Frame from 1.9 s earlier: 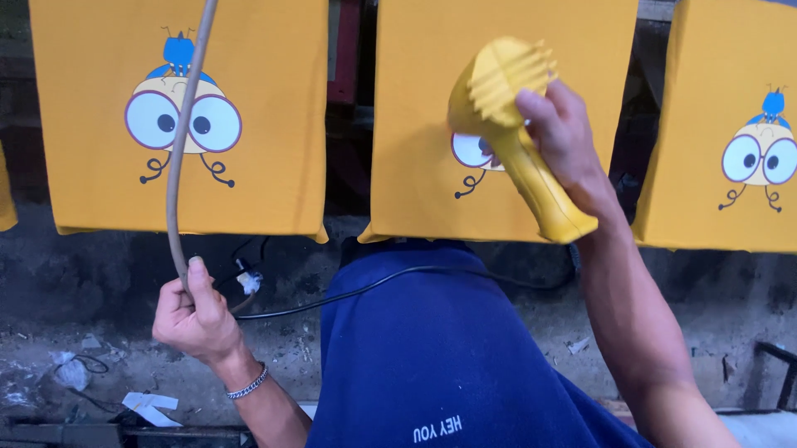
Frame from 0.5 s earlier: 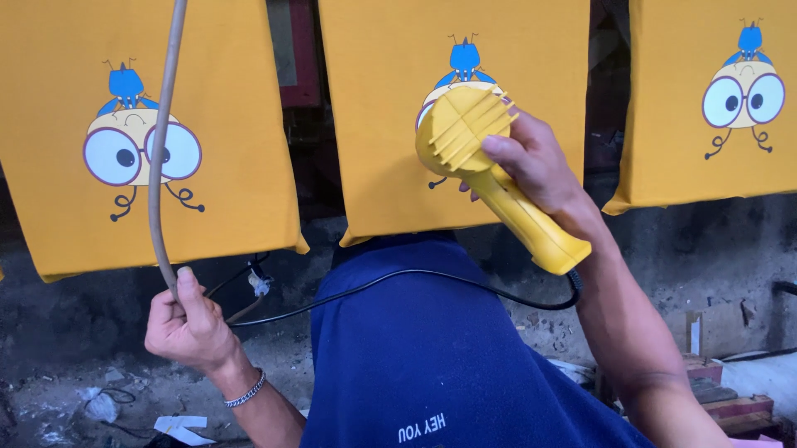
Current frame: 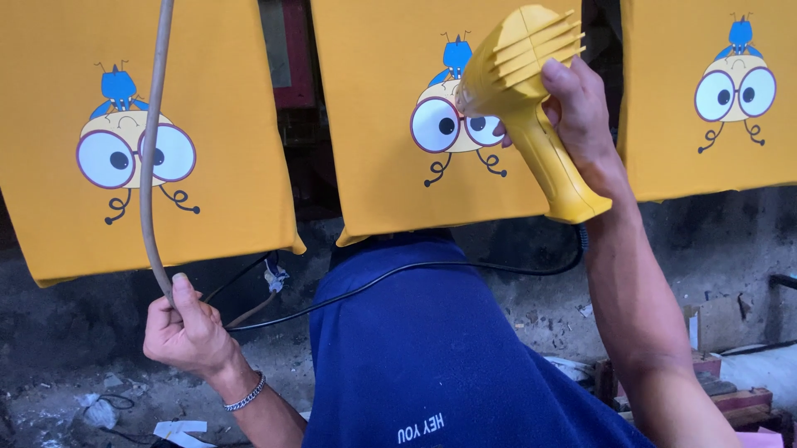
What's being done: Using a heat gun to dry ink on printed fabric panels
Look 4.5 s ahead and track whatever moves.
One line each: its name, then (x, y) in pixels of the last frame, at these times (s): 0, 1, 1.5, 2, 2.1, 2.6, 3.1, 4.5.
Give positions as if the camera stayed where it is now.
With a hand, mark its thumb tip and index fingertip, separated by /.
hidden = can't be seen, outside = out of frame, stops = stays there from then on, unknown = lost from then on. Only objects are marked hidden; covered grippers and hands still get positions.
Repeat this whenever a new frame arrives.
yellow heat gun: (526, 102) (564, 155) (545, 107) (538, 90) (554, 87) (579, 113) (568, 127) (199, 202)
thick grey-brown cable: (148, 152) (147, 126) (150, 130) (141, 128) (137, 127) (138, 129) (91, 140) outside
left hand: (177, 278)/(199, 298) (174, 264)/(195, 288) (175, 270)/(195, 292) (171, 276)/(193, 296) (169, 275)/(190, 297) (166, 268)/(189, 292) (115, 279)/(144, 297) outside
right hand: (541, 68)/(531, 78) (575, 129)/(556, 122) (560, 72)/(534, 77) (559, 52)/(538, 59) (574, 48)/(555, 55) (602, 88)/(573, 94) (602, 100)/(556, 100) (172, 178)/(193, 154)

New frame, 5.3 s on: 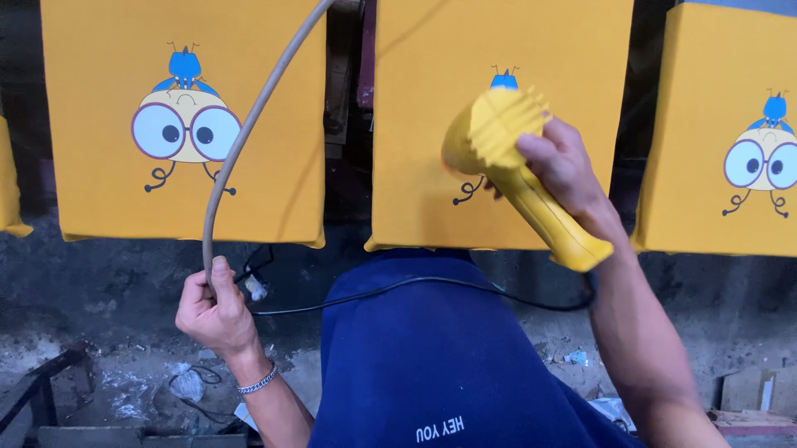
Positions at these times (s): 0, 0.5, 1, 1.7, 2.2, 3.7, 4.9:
yellow heat gun: (513, 165) (522, 131) (556, 135) (554, 156) (560, 172) (571, 196) (341, 151)
thick grey-brown cable: (242, 137) (233, 131) (265, 117) (249, 117) (253, 109) (247, 92) (149, 58)
left hand: (219, 259)/(231, 276) (207, 263)/(224, 276) (220, 250)/(234, 265) (215, 245)/(228, 261) (215, 243)/(230, 261) (207, 229)/(220, 248) (1, 257)/(25, 266)
right hand: (513, 142)/(502, 130) (528, 102)/(515, 104) (570, 103)/(555, 109) (566, 127)/(554, 131) (572, 143)/(554, 146) (586, 170)/(573, 161) (364, 124)/(325, 87)

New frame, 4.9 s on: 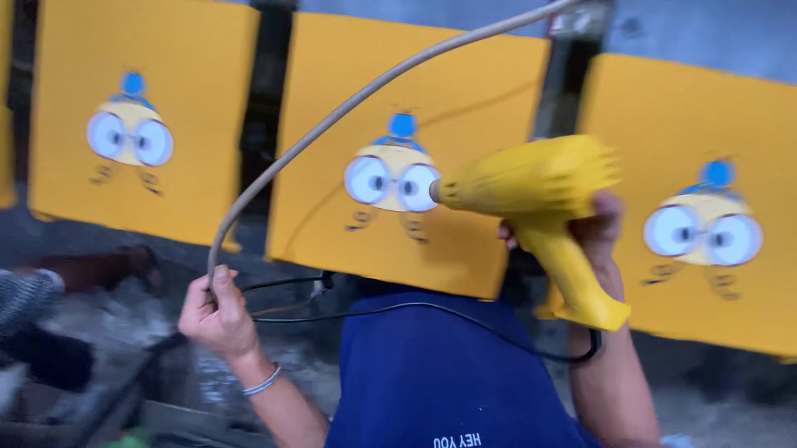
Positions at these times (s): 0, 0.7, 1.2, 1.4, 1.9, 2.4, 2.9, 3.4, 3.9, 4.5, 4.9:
yellow heat gun: (548, 209) (406, 208) (388, 178) (384, 188) (396, 156) (412, 164) (417, 224) (414, 222) (415, 232) (438, 215) (435, 189)
thick grey-brown cable: (355, 100) (177, 121) (188, 115) (247, 96) (201, 112) (202, 108) (204, 116) (199, 111) (217, 113) (202, 96) (227, 94)
left hand: (223, 264)/(235, 273) (104, 224)/(120, 236) (107, 219)/(129, 231) (111, 218)/(128, 230) (113, 217)/(126, 228) (108, 211)/(127, 221) (118, 211)/(134, 222) (117, 209)/(132, 222) (121, 208)/(136, 220) (118, 201)/(136, 216) (118, 201)/(135, 215)
right hand: (601, 193)/(528, 141) (397, 189)/(397, 185) (379, 155)/(387, 149) (376, 158)/(379, 161) (384, 127)/(397, 119) (411, 136)/(415, 133) (414, 202)/(416, 193) (408, 198)/(412, 189) (410, 207)/(413, 198) (440, 186)/(446, 177) (438, 161)/(442, 157)

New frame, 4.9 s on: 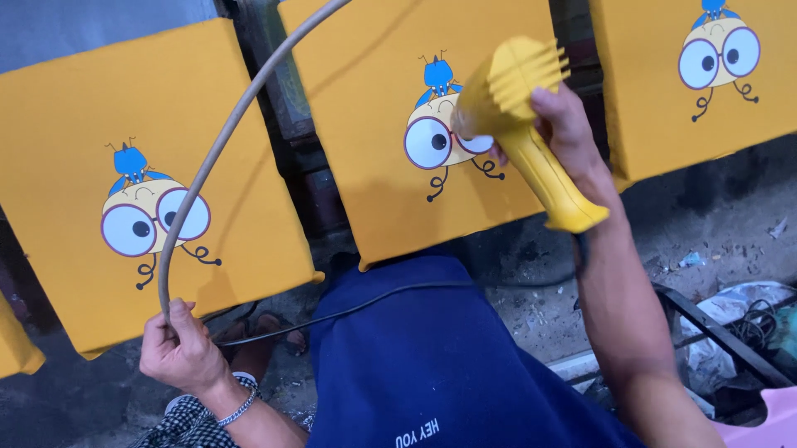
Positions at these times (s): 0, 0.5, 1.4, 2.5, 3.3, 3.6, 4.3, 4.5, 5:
yellow heat gun: (521, 124) (540, 93) (519, 156) (541, 166) (185, 274) (151, 274) (120, 259) (98, 231) (112, 231)
thick grey-brown cable: (222, 139) (208, 140) (216, 139) (176, 161) outside outside outside outside outside
left hand: (170, 300)/(189, 308) (168, 298)/(187, 306) (168, 290)/(185, 299) (120, 330)/(145, 337) outside outside outside outside outside
right hand: (528, 92)/(504, 94) (549, 64)/(524, 60) (523, 129)/(500, 125) (580, 137)/(525, 127) (156, 259)/(172, 238) (119, 259)/(146, 242) (81, 242)/(116, 225) (54, 221)/(100, 203) (73, 211)/(112, 194)

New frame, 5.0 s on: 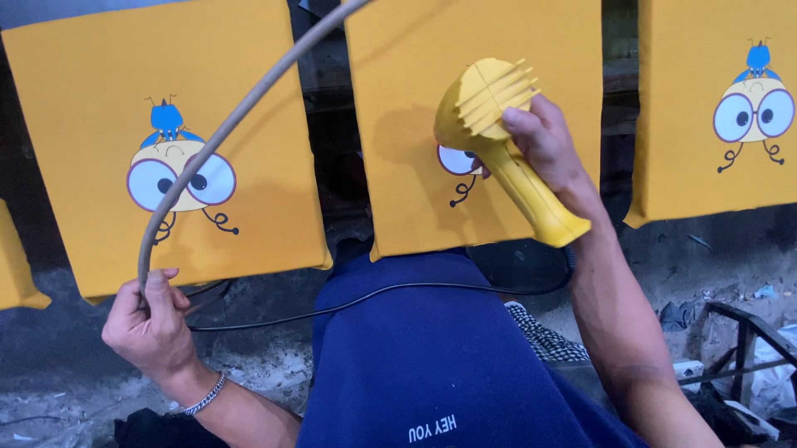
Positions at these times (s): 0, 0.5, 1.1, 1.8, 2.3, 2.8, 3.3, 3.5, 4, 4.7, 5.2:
yellow heat gun: (496, 137) (522, 124) (498, 194) (543, 163) (565, 129) (569, 137) (585, 174) (551, 184) (595, 142) (441, 191) (208, 212)
thick grey-brown cable: (227, 127) (278, 105) (215, 124) (259, 112) (232, 101) (268, 94) (250, 90) (234, 94) (270, 104) (162, 144) (76, 118)
left hand: (152, 267)/(173, 273) (155, 257)/(177, 264) (154, 250)/(174, 259) (163, 246)/(184, 258) (159, 241)/(180, 251) (159, 237)/(181, 246) (161, 231)/(181, 240) (160, 230)/(179, 239) (168, 245)/(188, 257) (66, 282)/(98, 285) outside
right hand: (503, 109)/(486, 105) (533, 98)/(521, 94) (502, 175)/(488, 161) (558, 141)/(537, 133) (583, 105)/(561, 97) (588, 108)/(565, 104) (605, 150)/(577, 141) (567, 160)/(545, 149) (617, 117)/(589, 113) (461, 173)/(426, 157) (186, 195)/(196, 167)

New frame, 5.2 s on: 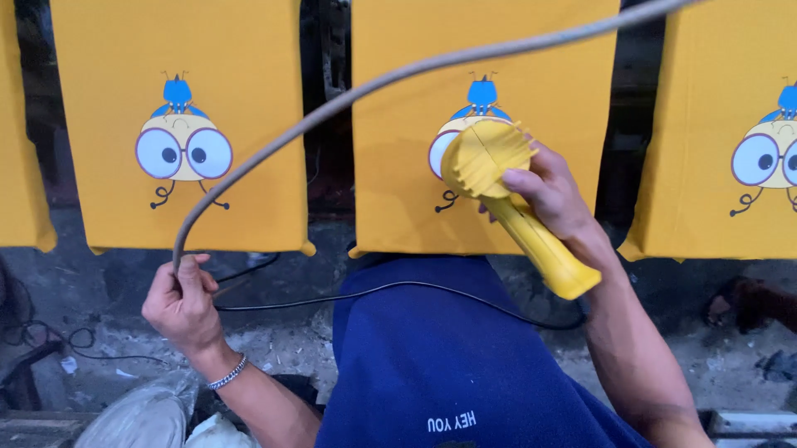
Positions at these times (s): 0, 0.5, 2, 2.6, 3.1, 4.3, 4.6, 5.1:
yellow heat gun: (503, 194) (486, 172) (515, 207) (537, 179) (548, 189) (578, 159) (583, 196) (576, 207)
thick grey-brown cable: (367, 90) (283, 109) (335, 98) (296, 112) (327, 106) (346, 89) (339, 91) (320, 93)
left hand: (187, 250)/(208, 257) (175, 232)/(192, 240) (187, 215)/(200, 225) (190, 219)/(204, 228) (189, 220)/(203, 228) (193, 214)/(207, 226) stops
right hand: (501, 175)/(487, 149) (491, 151)/(482, 142) (523, 183)/(514, 169) (551, 152)/(540, 151) (564, 159)/(555, 157) (606, 127)/(586, 121) (598, 167)/(585, 159) (591, 180)/(577, 171)

